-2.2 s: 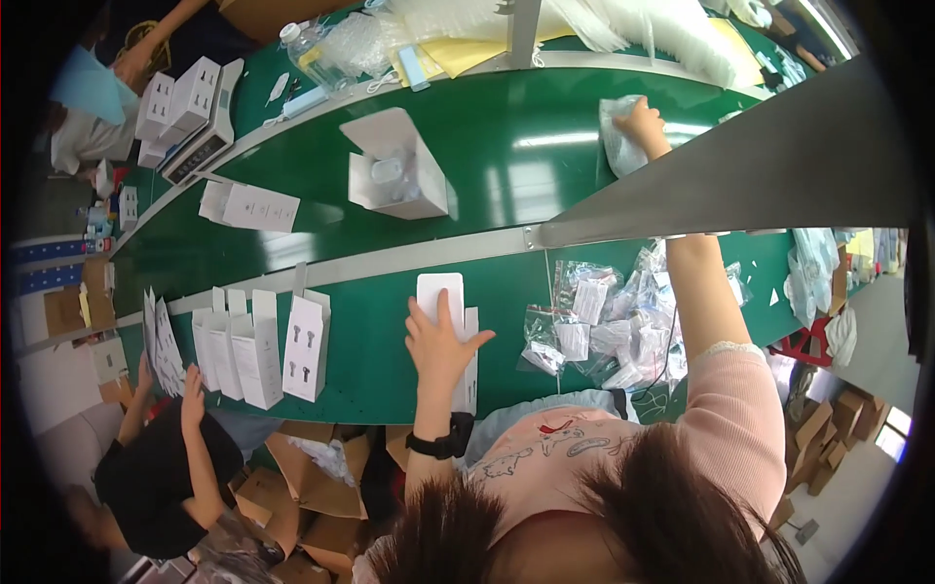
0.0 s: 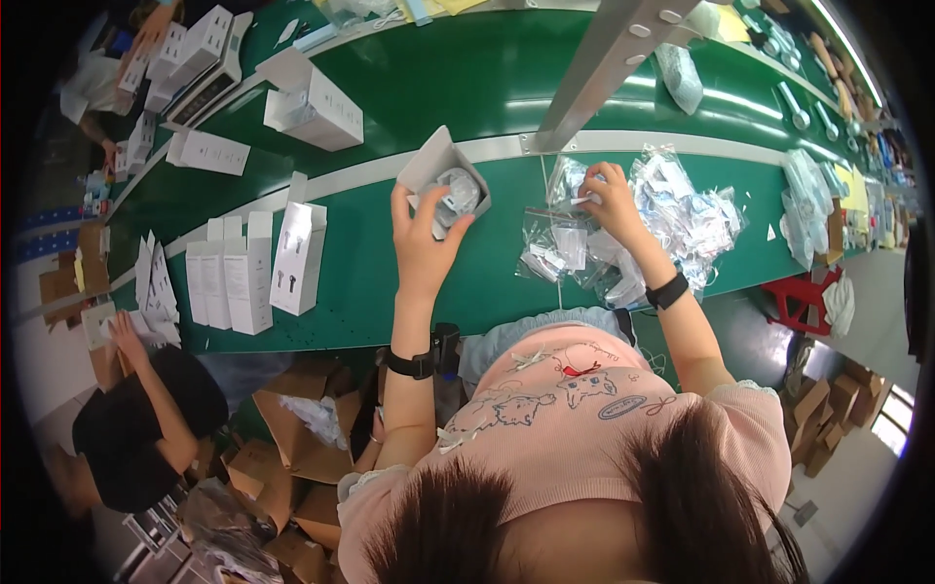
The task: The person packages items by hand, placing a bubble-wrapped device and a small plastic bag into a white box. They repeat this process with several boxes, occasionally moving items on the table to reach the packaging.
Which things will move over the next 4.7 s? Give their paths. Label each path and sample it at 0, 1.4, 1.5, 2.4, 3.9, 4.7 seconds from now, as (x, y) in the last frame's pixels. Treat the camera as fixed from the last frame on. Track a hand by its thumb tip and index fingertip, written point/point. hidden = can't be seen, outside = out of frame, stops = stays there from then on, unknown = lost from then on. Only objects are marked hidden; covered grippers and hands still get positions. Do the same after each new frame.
white product box: (446, 187) (406, 38) (368, 73) stops
white product box: (298, 255) (344, 259) (340, 258) (474, 127) (498, 173) (500, 160)
bubble-wrapped device: (457, 191) (405, 67) (413, 63) (413, 63) hidden hidden
bubble-wrapped device: (679, 76) (679, 76) (679, 76) (618, 81) (506, 182) (506, 168)
small plastic accessory bag: hidden (585, 166) (585, 166) (585, 166) (598, 188) (514, 164)
left hand: (464, 213)/(432, 198) (375, 251)/(359, 208) (372, 248)/(352, 206) (494, 187)/(454, 141) (506, 206)/(484, 192) (490, 179)/(476, 181)
right hand: (585, 204)/(582, 186) (422, 113)/(434, 50) (470, 155)/(470, 108) (626, 87)/(636, 75) (602, 189)/(593, 167) (524, 194)/(509, 162)

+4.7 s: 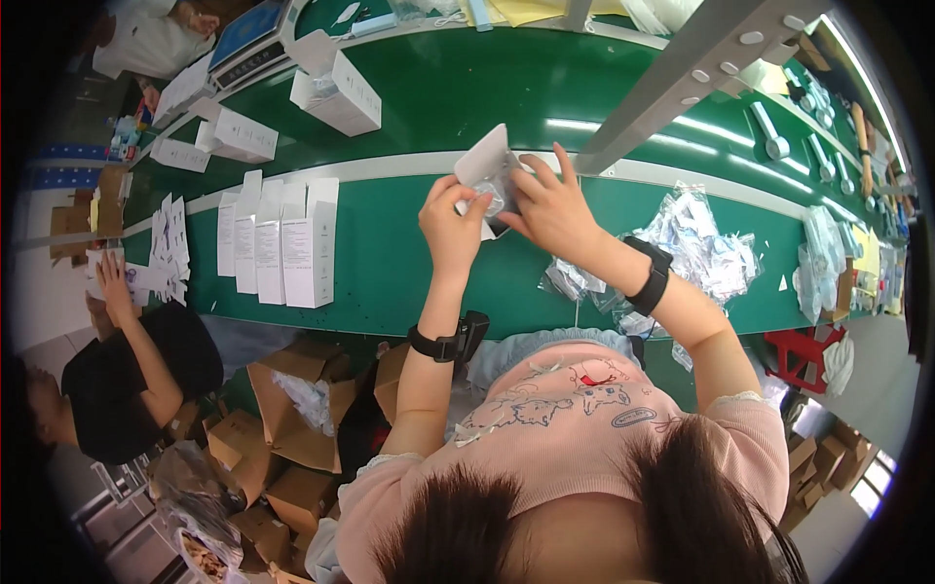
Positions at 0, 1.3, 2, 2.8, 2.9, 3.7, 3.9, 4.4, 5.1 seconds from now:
white product box: (489, 182) (406, 78) stops
white product box: (308, 251) (494, 267) (474, 260) (497, 259) (499, 261) (511, 203) (531, 195) (516, 211) (507, 193)
bubble-wrapped device: hidden (852, 289) (811, 220) (785, 206) (766, 206) (706, 212) (631, 216) (633, 183) (577, 181)
bubble-wrapped device: hidden hidden (821, 301) hidden hidden (727, 294) (644, 224) stops
crumpled white wrapper: hidden hidden hidden hidden hidden (670, 271) (613, 258) (606, 117) (584, 129)
left hand: (485, 196)/(471, 197) (492, 236)/(472, 204) (478, 228)/(467, 207) (494, 227)/(480, 205) (495, 230)/(481, 209) (507, 214)/(472, 160) (533, 216)/(510, 155) (550, 226)/(507, 184) (544, 221)/(483, 205)
right hand: (520, 217)/(508, 182) (732, 239)/(736, 226) (791, 253)/(802, 249) (752, 244)/(755, 228) (740, 250)/(741, 234) (703, 257)/(707, 195) (628, 247)/(639, 234) (653, 148)/(669, 119) (613, 141)/(640, 121)

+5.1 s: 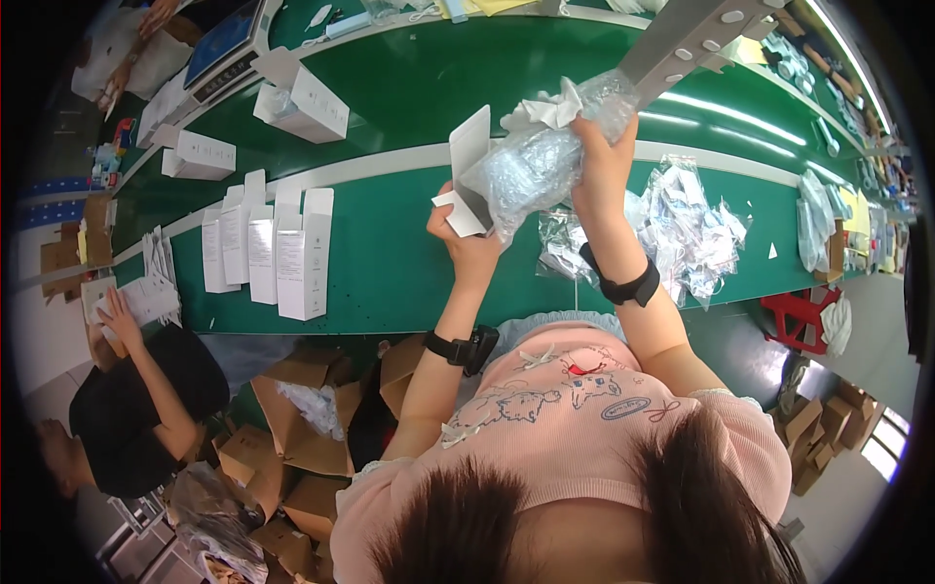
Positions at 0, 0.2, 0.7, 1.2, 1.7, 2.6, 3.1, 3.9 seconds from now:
white product box: (473, 182) (476, 208) (482, 221) (516, 179) (520, 177) (549, 205) (519, 185) (518, 192)
bubble-wrapped device: (548, 153) (512, 155) (515, 191) (544, 150) (545, 151) (596, 175) (524, 176) hidden
crumpled white wrapper: (545, 109) (501, 122) (522, 167) (606, 202) (655, 14) hidden hidden hidden
small plastic accessory bag: hidden hidden hidden hidden (568, 251) (568, 251) (562, 240) (520, 171)
left hand: (513, 208)/(450, 198) (524, 205)/(467, 197) (530, 223)/(483, 213) (515, 218)/(461, 201) (513, 228)/(460, 213) (550, 231)/(499, 211) (510, 212)/(465, 185) (482, 186)/(470, 183)
right hand: (575, 118)/(600, 96) (526, 148)/(559, 118) (552, 184)/(546, 156) (608, 205)/(629, 193) (653, 27)/(657, 19) (562, 215)/(556, 171) (572, 235)/(569, 211) (537, 202)/(537, 178)

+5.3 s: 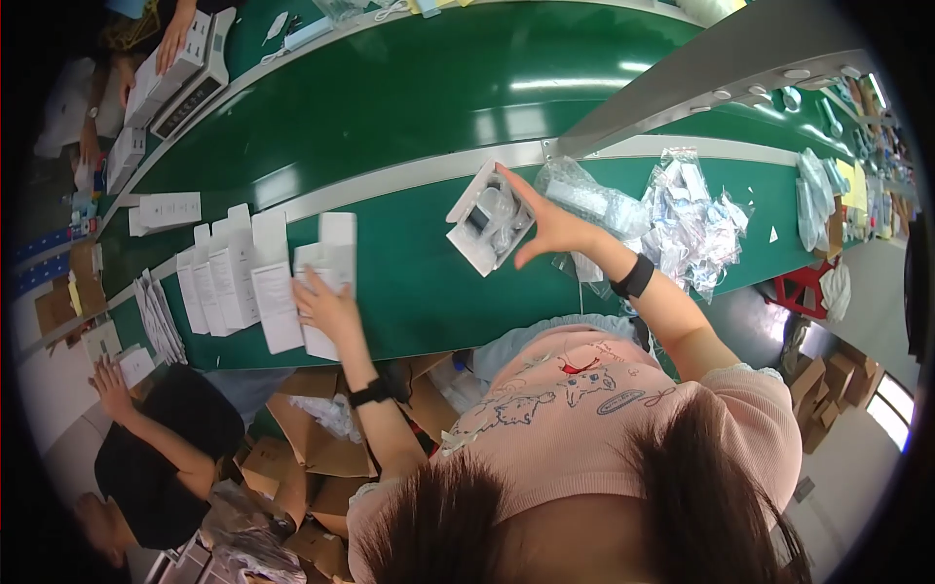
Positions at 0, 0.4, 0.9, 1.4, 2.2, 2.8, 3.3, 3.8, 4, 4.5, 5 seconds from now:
white product box: (489, 219) (453, 38) (352, 97) (352, 97) (352, 97) (352, 97) (352, 97) (352, 97) (352, 97) hidden hidden
white product box: (327, 289) (441, 283) (490, 226) (533, 244) (553, 258) (541, 284) (550, 268) (533, 30) (339, 166) stops
white product box: (276, 296) (276, 296) (276, 296) (276, 296) (276, 296) (276, 296) (276, 296) (446, 287) (461, 291) (414, 282) (465, 276)
bubble-wrapped device: (494, 213) (451, 31) hidden hidden hidden hidden hidden hidden hidden hidden hidden
bubble-wrapped device: (592, 197) (592, 197) (596, 201) (631, 204) (550, 244) (540, 249) (532, 253) (509, 46) hidden hidden hidden
bubble-wrapped device: hidden hidden hidden hidden hidden hidden hidden hidden hidden (806, 209) (761, 198)
small plastic accessory bag: (584, 269) (584, 269) (584, 269) (584, 269) (578, 266) (549, 254) hidden hidden hidden hidden hidden
left hand: (348, 288)/(307, 267) (444, 271)/(402, 240) (481, 250)/(427, 192) (536, 235)/(485, 214) (536, 254)/(484, 243) (488, 242)/(476, 242) (379, 237)/(337, 220) (437, 272)/(418, 215) (456, 270)/(447, 218) (413, 270)/(400, 236) (485, 277)/(440, 229)
right hand: (508, 247)/(495, 160) (435, 72)/(483, 11) (577, 210)/(556, 165) (614, 154)/(669, 127) (581, 251)/(574, 228) (578, 249)/(589, 234) (512, 273)/(518, 185) (461, 91)/(516, 30) (537, 186)/(542, 145) (806, 203)/(830, 197) (785, 200)/(796, 190)

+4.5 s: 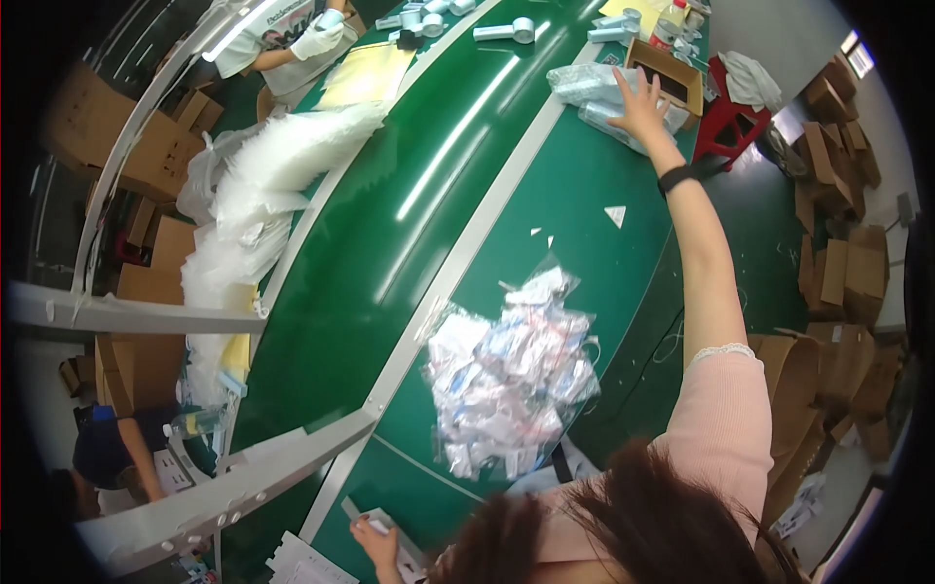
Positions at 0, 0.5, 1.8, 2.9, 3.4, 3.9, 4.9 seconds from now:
white product box: (392, 540) (390, 538) (367, 571) (373, 558) (326, 551) (346, 549) (318, 538)
bubble-wrapped device: (621, 120) (573, 190) (454, 496) (408, 459) (406, 477) (302, 555) (318, 540)
bubble-wrapped device: (587, 83) (587, 83) (621, 179) (419, 409) (431, 401) stops
bubble-wrapped device: hidden (642, 148) hidden (356, 547) stops
left hand: (390, 531)/(364, 519) (403, 531)/(358, 522) (450, 511)/(450, 485) (391, 523)/(355, 515) (379, 517)/(337, 518) (394, 507)/(358, 524) (352, 501)/(347, 503)
right hand: (616, 114)/(620, 69) (593, 153)/(591, 125) (613, 183)/(614, 173) (394, 420)/(372, 395) (406, 457)/(375, 421) (334, 519)/(309, 510) (369, 459)/(343, 441)

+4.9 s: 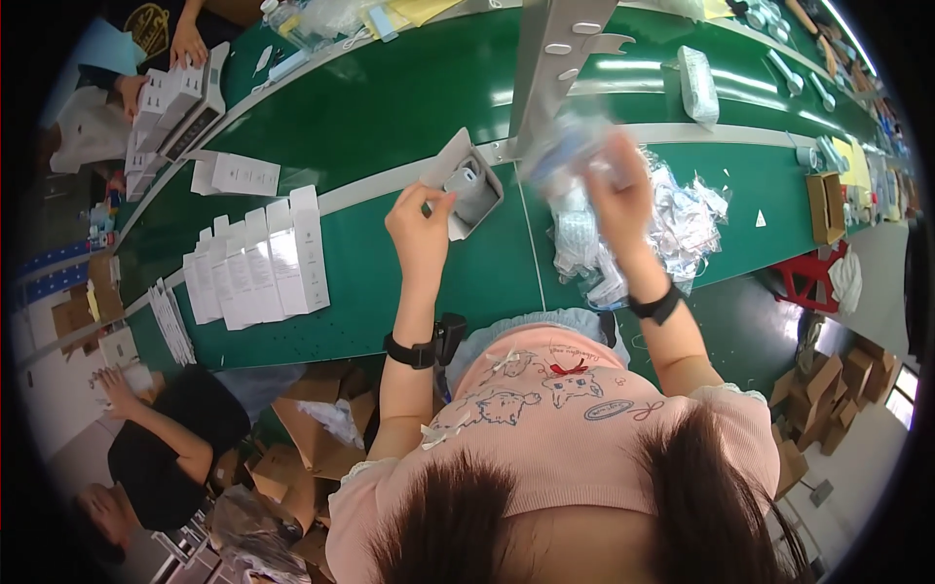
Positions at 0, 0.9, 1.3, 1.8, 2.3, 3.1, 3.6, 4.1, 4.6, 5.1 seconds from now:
white product box: (463, 187) (433, 191) (403, 163) (378, 62) stops
white product box: (299, 260) (299, 260) (300, 257) (428, 263) (452, 267) (496, 212) (504, 183) (500, 181) stops
bubble-wrapped device: (469, 187) (420, 171) (394, 164) (370, 26) (370, 26) hidden hidden hidden hidden hidden
bubble-wrapped device: (698, 85) (698, 85) (698, 85) (698, 85) (653, 101) (572, 135) (535, 184) (522, 179) hidden hidden
small plastic accessory bag: (570, 149) (464, 180) hidden hidden hidden hidden hidden hidden hidden hidden
small plastic accessory bag: hidden hidden hidden hidden hidden hidden hidden (663, 140) (512, 193) (503, 189)
left hand: (455, 199)/(445, 197) (443, 192)/(434, 200) (320, 257)/(288, 235) (402, 247)/(369, 217) (451, 249)/(441, 208) (530, 216)/(478, 193) (523, 209)/(469, 193) (515, 209)/(490, 184) (489, 193)/(481, 192) (485, 190)/(475, 192)
right hand: (589, 167)/(609, 130) (482, 237)/(461, 201) (454, 205)/(441, 137) (430, 130)/(447, 86) (640, 70)/(656, 48) (549, 139)/(606, 112) (581, 183)/(580, 154) (660, 151)/(666, 128) (525, 197)/(520, 181) (517, 225)/(501, 207)

